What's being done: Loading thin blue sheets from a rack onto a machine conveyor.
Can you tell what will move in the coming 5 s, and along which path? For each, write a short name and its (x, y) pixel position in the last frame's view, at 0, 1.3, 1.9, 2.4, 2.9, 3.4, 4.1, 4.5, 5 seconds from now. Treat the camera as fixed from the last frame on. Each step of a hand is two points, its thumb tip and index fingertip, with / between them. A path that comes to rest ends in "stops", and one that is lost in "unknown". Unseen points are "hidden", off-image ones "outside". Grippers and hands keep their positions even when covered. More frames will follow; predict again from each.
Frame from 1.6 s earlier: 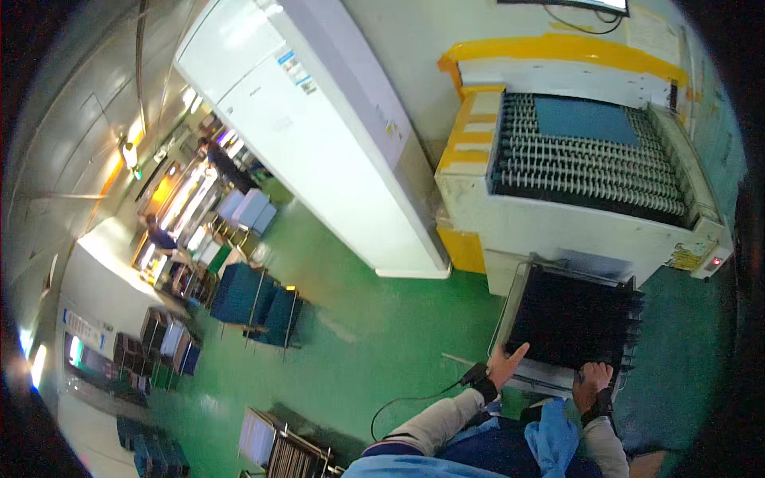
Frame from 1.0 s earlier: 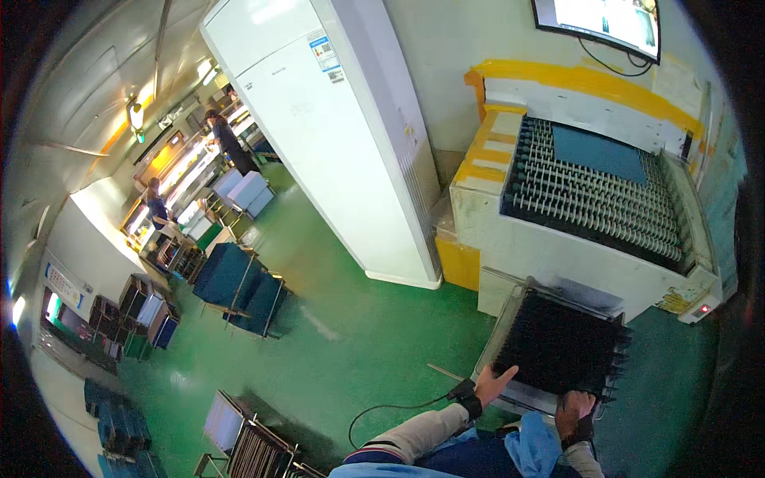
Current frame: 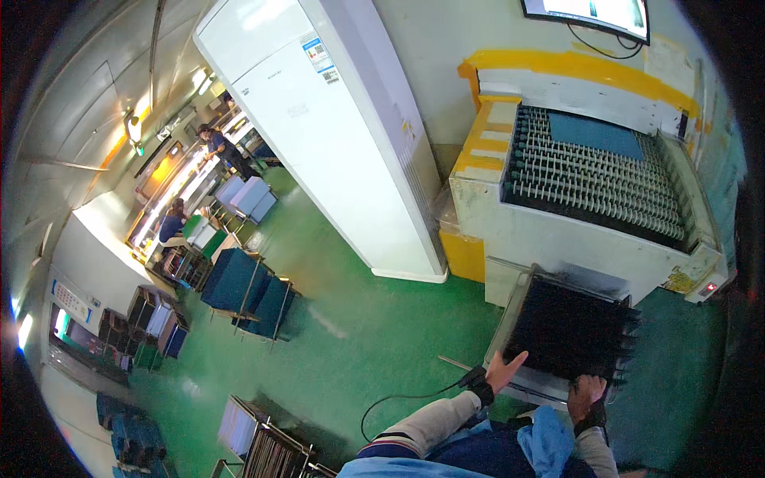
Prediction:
thin blue sheet: hidden hidden (560, 371) (652, 212) (624, 188) (630, 180) (613, 169) (616, 154) (616, 154)
left hand: (524, 353)/(511, 350) (523, 356)/(510, 354) (498, 345)/(497, 351) (496, 369)/(483, 364) (493, 380)/(481, 376) (490, 380)/(477, 376) (492, 376)/(477, 375) (502, 342)/(487, 341) (518, 336)/(504, 336)
right hand: (574, 386)/(580, 384) (572, 388)/(578, 385) (577, 385)/(580, 385) (683, 307)/(690, 294) (619, 254)/(615, 256) (622, 222)/(627, 208) (609, 210)/(612, 192) (599, 285)/(599, 266) (582, 387)/(578, 375)

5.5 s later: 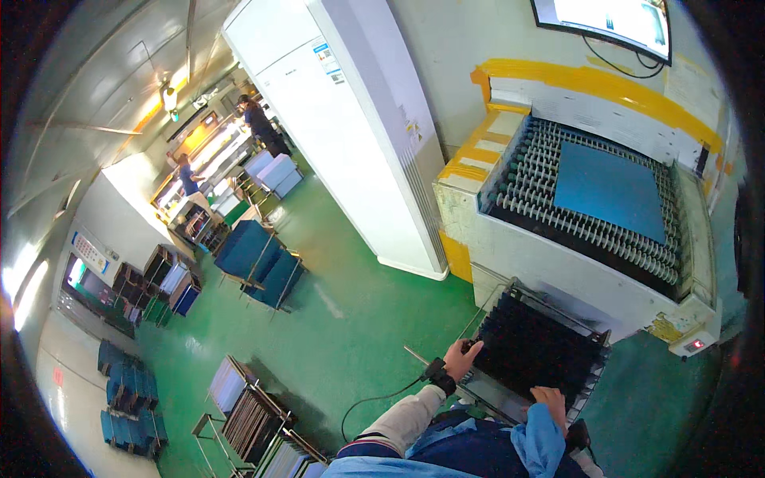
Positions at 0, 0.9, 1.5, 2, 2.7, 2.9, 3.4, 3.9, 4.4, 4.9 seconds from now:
thin blue sheet: hidden hidden hidden hidden (515, 380) (549, 386) (641, 284) (603, 250) (608, 229) (609, 223)
left hand: (479, 345)/(470, 344) (482, 364)/(477, 343) (485, 360)/(479, 344) (486, 360)/(479, 345) (449, 335)/(460, 344) (445, 343)/(448, 349) (451, 360)/(448, 353) (452, 361)/(448, 352) (452, 343)/(453, 347) (478, 342)/(473, 343)
right hand: (532, 404)/(533, 391) (523, 409)/(532, 396) (512, 411)/(517, 397) (533, 408)/(536, 406) (526, 406)/(527, 407) (541, 407)/(544, 410) (600, 366)/(607, 353) (579, 297)/(573, 303) (587, 276)/(579, 283) (592, 271)/(583, 278)

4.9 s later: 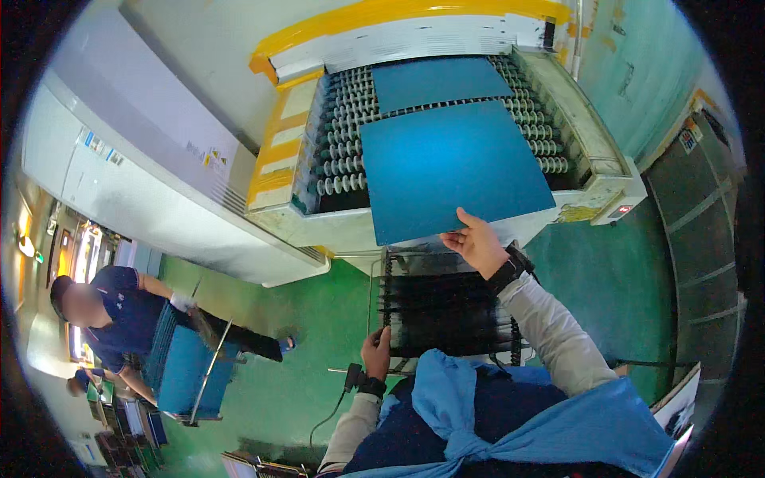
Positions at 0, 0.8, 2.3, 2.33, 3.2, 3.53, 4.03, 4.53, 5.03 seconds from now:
thin blue sheet: (452, 170) (463, 112) stops
right hand: (461, 209)/(456, 219) (455, 217)/(446, 229) (463, 354)/(460, 346) (463, 353)/(460, 345) (470, 363)/(475, 356) (475, 356)/(475, 351) (480, 355)/(481, 352) (470, 359)/(478, 352) (470, 355)/(474, 349)

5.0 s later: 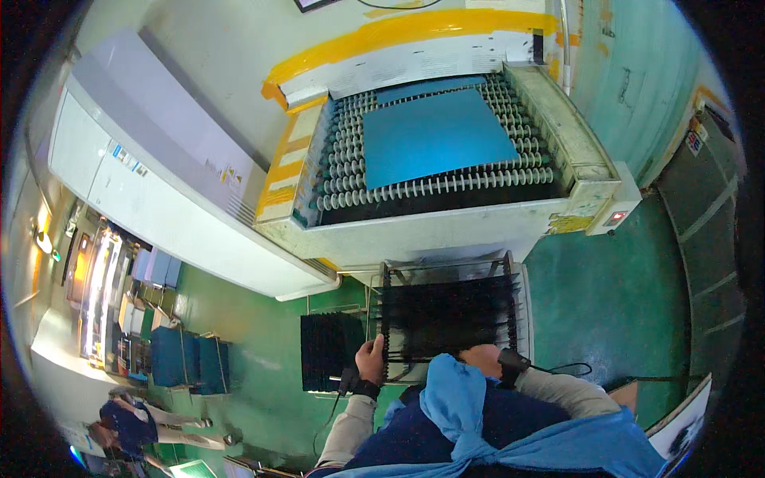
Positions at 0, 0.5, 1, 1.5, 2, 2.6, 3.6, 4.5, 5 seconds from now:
thin blue sheet: (438, 357) (435, 359) (438, 360) (440, 358) (441, 358) (436, 358) (456, 219) (442, 190) (445, 190)
left hand: (381, 337)/(380, 343) (379, 338)/(380, 343) (379, 354)/(377, 348) (379, 353)/(378, 348) (378, 352)/(378, 347) (375, 374)/(364, 371) (387, 378)/(381, 381) stops
right hand: (462, 366)/(467, 361) (463, 363)/(468, 359) (467, 359)/(472, 359) (465, 365)/(469, 361) (462, 367)/(468, 363) (467, 365)/(473, 360) (470, 276)/(465, 274) (440, 244)/(430, 252) (440, 241)/(430, 250)

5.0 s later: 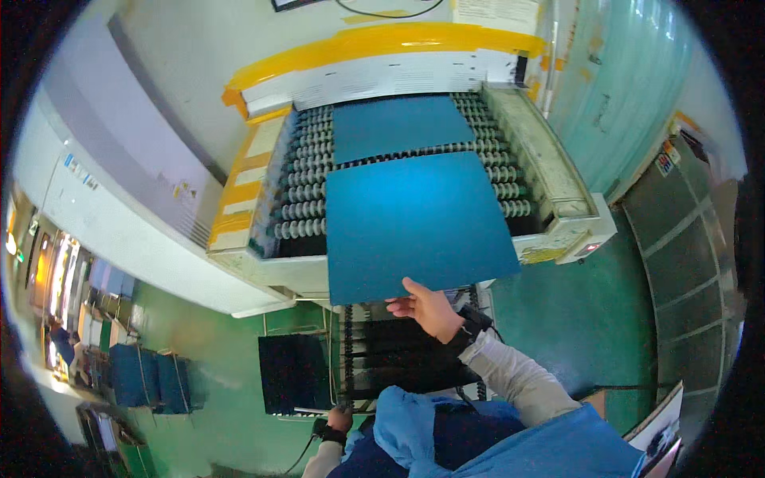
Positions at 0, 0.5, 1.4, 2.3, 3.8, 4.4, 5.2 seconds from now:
thin blue sheet: (417, 225) (428, 221) (384, 235) (393, 214) stops
left hand: (350, 405)/(349, 406) (351, 408)/(348, 407) (366, 395)/(359, 400) (356, 409)/(353, 407) (351, 407)/(348, 404) (358, 410)/(349, 407) (359, 408)/(349, 410)
right hand: (410, 279)/(398, 286) (408, 274)/(398, 283) (416, 253)/(409, 262) (408, 390)/(403, 377) (431, 386)/(434, 385) stops

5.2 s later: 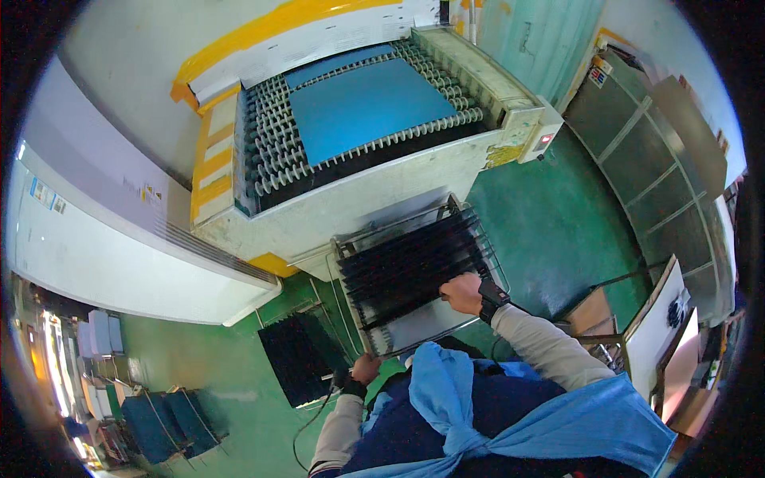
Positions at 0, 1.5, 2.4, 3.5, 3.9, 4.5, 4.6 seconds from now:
pair of thin blue sheets: (418, 301) (420, 305) (419, 304) (375, 219) (392, 242) (399, 235) (398, 230)
left hand: (383, 358)/(374, 365) (373, 362)/(372, 363) (382, 358)/(378, 363) (335, 343)/(344, 334) (342, 330)/(343, 327) (340, 333)/(338, 326) (337, 334)/(336, 325)
right hand: (448, 296)/(449, 294) (442, 305)/(447, 302) (448, 304)/(449, 300) (473, 228)/(473, 225) (456, 235)/(448, 237) (471, 229)/(462, 233) (471, 221)/(463, 225)

